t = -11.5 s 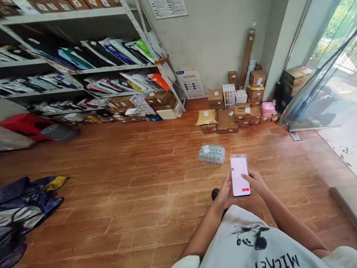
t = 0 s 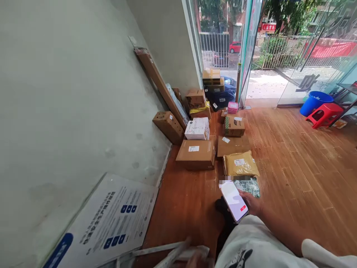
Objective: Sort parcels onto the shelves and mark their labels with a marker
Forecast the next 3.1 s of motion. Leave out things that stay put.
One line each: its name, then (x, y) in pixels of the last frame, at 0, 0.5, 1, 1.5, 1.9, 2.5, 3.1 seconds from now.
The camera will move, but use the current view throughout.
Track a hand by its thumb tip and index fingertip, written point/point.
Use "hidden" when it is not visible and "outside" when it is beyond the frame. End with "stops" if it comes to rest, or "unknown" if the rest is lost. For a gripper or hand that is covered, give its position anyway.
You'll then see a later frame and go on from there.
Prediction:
smartphone: (234, 200) (244, 199) (245, 190) (241, 186) (241, 186) (239, 187) (238, 190)
right hand: (239, 194)/(230, 193) (243, 192)/(240, 199) (246, 185)/(243, 189) (242, 180)/(238, 186) (242, 181)/(240, 186) (243, 190)/(237, 185) (241, 194)/(235, 189)

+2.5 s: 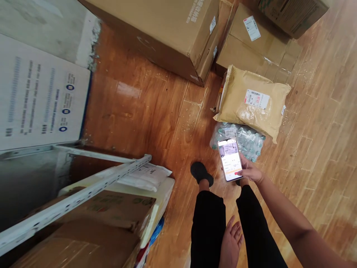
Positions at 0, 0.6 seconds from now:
smartphone: (230, 159) (225, 174)
right hand: (235, 176)/(228, 150) (228, 196)/(221, 162)

